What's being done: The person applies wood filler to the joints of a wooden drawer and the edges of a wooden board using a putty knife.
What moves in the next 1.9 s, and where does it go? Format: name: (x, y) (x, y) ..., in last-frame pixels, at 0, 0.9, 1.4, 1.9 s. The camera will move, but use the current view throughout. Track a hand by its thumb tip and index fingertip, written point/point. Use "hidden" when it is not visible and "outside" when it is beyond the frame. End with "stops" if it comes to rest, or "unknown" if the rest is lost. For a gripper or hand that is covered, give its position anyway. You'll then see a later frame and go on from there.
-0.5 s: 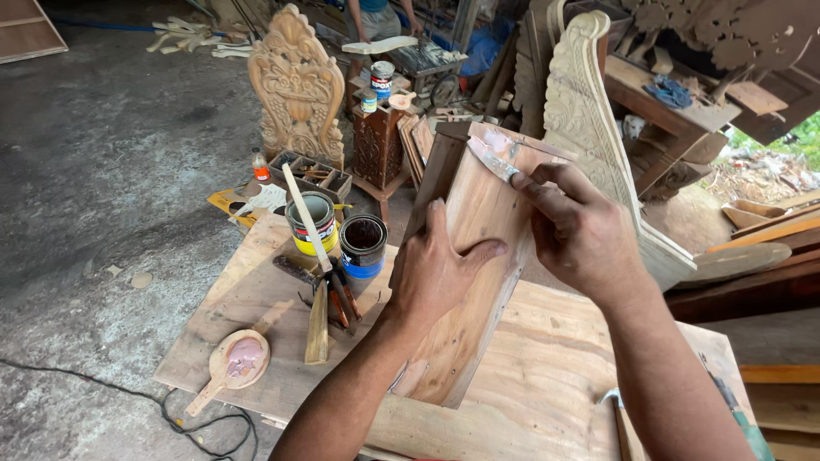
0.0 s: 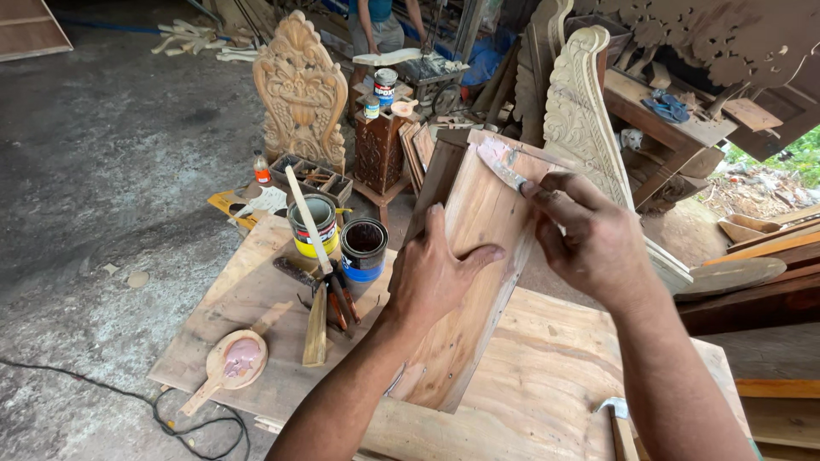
putty knife: (509, 174) (537, 171) (531, 173) (541, 172)
right hand: (548, 206)/(533, 186) (567, 205)/(549, 181) (571, 208)/(553, 187) (576, 203)/(561, 181)

